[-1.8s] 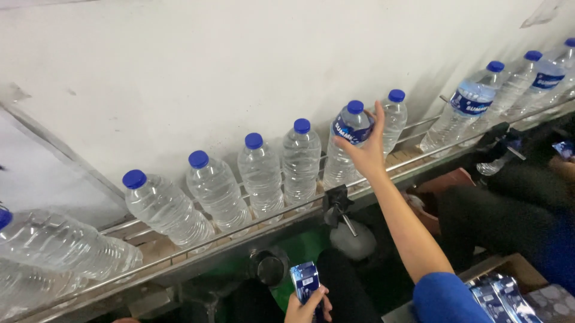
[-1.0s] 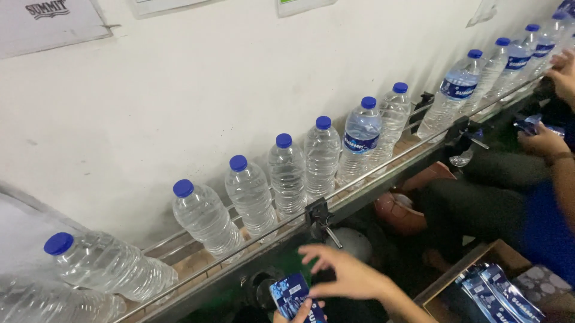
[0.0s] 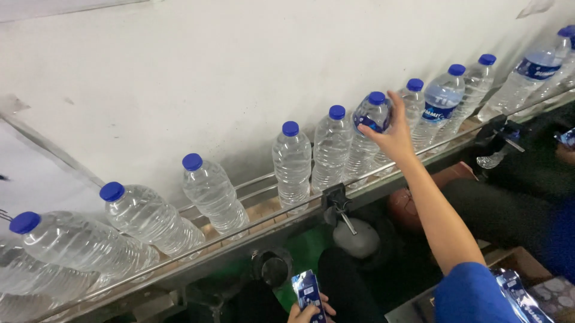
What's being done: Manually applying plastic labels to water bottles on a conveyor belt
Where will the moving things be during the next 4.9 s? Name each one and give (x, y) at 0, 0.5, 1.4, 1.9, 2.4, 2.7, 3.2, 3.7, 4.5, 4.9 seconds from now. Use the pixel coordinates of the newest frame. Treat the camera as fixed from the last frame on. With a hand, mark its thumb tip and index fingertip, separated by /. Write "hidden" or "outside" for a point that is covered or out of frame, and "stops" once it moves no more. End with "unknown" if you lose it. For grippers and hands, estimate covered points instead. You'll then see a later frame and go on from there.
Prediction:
stack of blue plastic labels: (308, 294) (309, 292) (310, 289) (310, 287) (294, 286) (308, 294) (295, 285) (318, 289) (311, 289) (307, 289)
blue Summit sleeve label: (371, 118) (413, 117) (460, 101) (460, 101) hidden hidden hidden hidden hidden hidden
blue Summit sleeve label: hidden hidden (333, 225) (412, 90) (434, 86) hidden hidden hidden hidden hidden
blue Summit sleeve label: hidden hidden hidden hidden (289, 272) (343, 120) (365, 109) stops
blue Summit sleeve label: hidden hidden hidden hidden hidden hidden hidden (283, 154) (354, 122) (374, 116)
right hand: (363, 125)/(389, 92) (391, 128)/(418, 105) (348, 231)/(346, 227) (391, 118)/(416, 91) (316, 269)/(313, 261) (353, 129)/(358, 119) (308, 273)/(304, 238) (337, 148)/(339, 137) (362, 123)/(382, 93) (372, 122)/(397, 96)

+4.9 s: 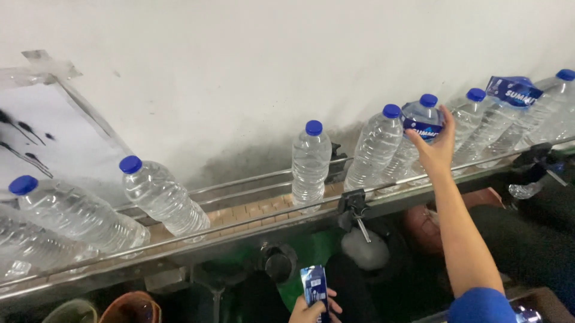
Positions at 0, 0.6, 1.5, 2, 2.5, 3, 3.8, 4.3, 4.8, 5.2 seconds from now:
stack of blue plastic labels: (315, 291) (311, 290) (312, 293) (317, 293) (313, 300) (303, 279) (317, 290) (312, 286) (308, 281) (304, 278)
blue Summit sleeve label: (422, 126) (554, 127) (554, 127) (554, 127) (554, 127) hidden hidden hidden hidden hidden
blue Summit sleeve label: hidden hidden (440, 103) (449, 131) (479, 133) (516, 123) (516, 123) (516, 123) (516, 123) hidden
blue Summit sleeve label: hidden hidden hidden hidden hidden hidden (372, 118) (410, 115) (416, 132) outside
left hand: (327, 303)/(336, 294) (328, 291)/(324, 290) (322, 282)/(332, 292) (331, 300)/(337, 300) (326, 304)/(330, 296) (319, 279)/(315, 279) (333, 292)/(329, 299) unknown
right hand: (407, 133)/(438, 109) (421, 167)/(451, 144) (424, 110)/(440, 86) (431, 132)/(473, 109) (455, 139)/(478, 120) (354, 247)/(351, 229) (366, 120)/(370, 110) (393, 125)/(431, 86) (401, 146)/(447, 103) (325, 286)/(318, 247)

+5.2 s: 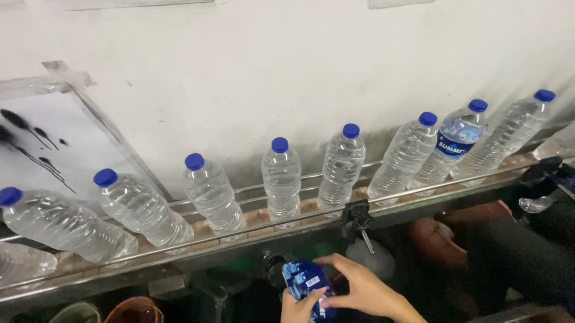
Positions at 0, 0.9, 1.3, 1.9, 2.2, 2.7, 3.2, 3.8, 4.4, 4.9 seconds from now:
stack of blue plastic labels: (304, 289) (303, 292) (286, 229) (315, 234) (311, 223) (299, 227) (300, 223) (307, 246) (331, 271) (316, 268)
blue Summit sleeve label: (312, 281) (398, 135) (414, 142) (480, 143) stops
blue Summit sleeve label: hidden hidden hidden (329, 223) (391, 188) (401, 129) (427, 141) (468, 144) stops
blue Summit sleeve label: hidden hidden hidden hidden hidden hidden hidden hidden (410, 155) (419, 137)
left hand: (322, 286)/(316, 280) (316, 294)/(321, 302) (296, 233)/(301, 237) (325, 224)/(330, 231) (323, 231)/(312, 230) (309, 230)/(306, 242) (300, 231)/(306, 231) (324, 246)/(318, 239) (343, 252)/(349, 266) (322, 269)/(331, 261)
right hand: (324, 298)/(318, 258) (396, 144)/(420, 111) (405, 152)/(431, 133) (327, 243)/(335, 234) (378, 180)/(386, 177) (390, 132)/(400, 104) (410, 149)/(461, 116) (428, 167)/(486, 143) (398, 177)/(399, 168) (406, 147)/(440, 114)

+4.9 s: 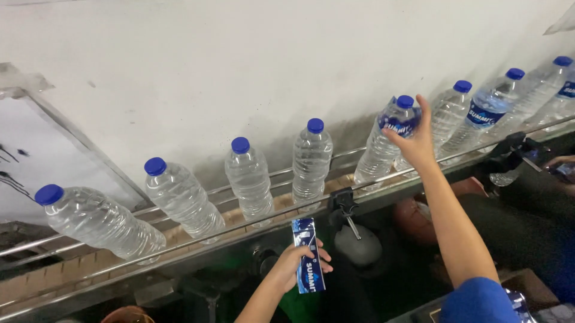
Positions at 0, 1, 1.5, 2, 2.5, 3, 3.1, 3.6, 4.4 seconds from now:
stack of blue plastic labels: (307, 255) (310, 245) (306, 253) (302, 257) (304, 255) (309, 251) (307, 249) (308, 241) (285, 229)
blue Summit sleeve label: (398, 119) (452, 117) (452, 117) (452, 117) (452, 117) (452, 117) (452, 117) hidden hidden
blue Summit sleeve label: hidden (320, 223) (341, 119) (382, 112) (407, 114) (429, 118) (437, 117) stops
blue Summit sleeve label: hidden hidden hidden hidden hidden hidden hidden (339, 205) (406, 122)
left hand: (313, 256)/(322, 247) (311, 229)/(326, 234) (312, 249)/(322, 247) (308, 255)/(317, 247) (311, 257)/(321, 249) (324, 246)/(324, 247) (326, 246)/(324, 247) (315, 229)/(321, 240) (283, 224)/(291, 210)
right hand: (386, 130)/(415, 97) (334, 239)/(334, 233) (339, 125)/(346, 99) (388, 110)/(404, 78) (399, 123)/(427, 96) (417, 130)/(457, 105) (406, 150)/(452, 123) (352, 214)/(357, 205) (395, 126)/(429, 103)

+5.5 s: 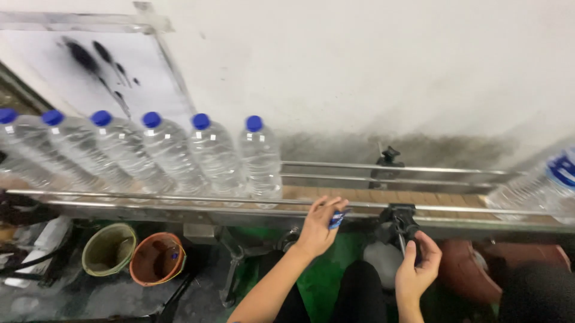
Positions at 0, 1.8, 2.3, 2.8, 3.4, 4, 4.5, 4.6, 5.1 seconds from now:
stack of blue plastic labels: (337, 219) (327, 303) (328, 297) (331, 277) (322, 283) (343, 291) (319, 274) (320, 271) (329, 273)
blue Summit sleeve label: hidden (342, 127) (393, 134) (418, 157) outside stops
blue Summit sleeve label: hidden hidden hidden hidden hidden (464, 174) (500, 141) stops
left hand: (338, 218)/(346, 202) (315, 314)/(326, 304) (330, 307)/(334, 302) (340, 271)/(346, 276) (337, 278)/(337, 277) (355, 284)/(359, 298) (335, 287)/(333, 288) (333, 280)/(334, 283) (336, 263)/(350, 282)
right hand: (415, 242)/(422, 234) (346, 146)/(363, 135) (379, 151)/(420, 115) (392, 174)/(447, 137) (426, 197)/(483, 171) (448, 195)/(454, 184) (398, 230)/(415, 212) (343, 278)/(345, 246) (402, 228)/(404, 229)

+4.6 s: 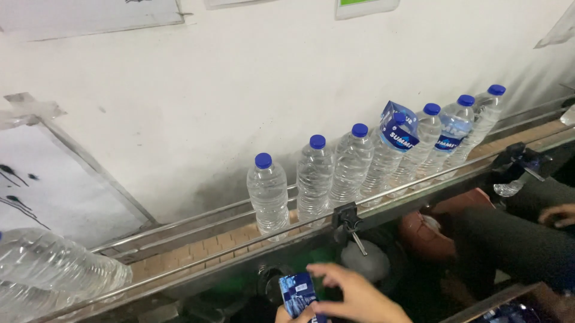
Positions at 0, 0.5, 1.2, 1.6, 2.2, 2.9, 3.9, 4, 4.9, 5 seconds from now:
stack of blue plastic labels: (301, 297) (311, 295) (304, 309) (309, 310) (310, 312) (305, 299) (305, 303) (313, 306) stops
blue Summit sleeve label: hidden (341, 224) (408, 89) (428, 102) (446, 99) (473, 91) hidden hidden hidden hidden
blue Summit sleeve label: hidden hidden hidden hidden hidden (310, 274) (342, 154) (346, 162) (402, 142) (402, 142)
blue Summit sleeve label: hidden hidden hidden hidden hidden hidden hidden hidden (354, 156) (347, 130)
left hand: (318, 299)/(320, 302) (314, 282)/(333, 294) (318, 302)/(325, 305) (323, 307)/(330, 310) (325, 308)/(331, 311) (306, 275)/(312, 274) (314, 295)/(321, 289) (320, 294)/(326, 289) (321, 289)/(331, 294) (324, 299)/(332, 297)
right hand: (321, 295)/(315, 262) (355, 226)/(357, 226) (420, 97)/(422, 100) (462, 103)/(459, 105) (450, 103)/(471, 91) (319, 278)/(317, 266) (332, 169)/(363, 128) (333, 173)/(361, 134) (346, 178)/(346, 168) (340, 143)/(341, 131)

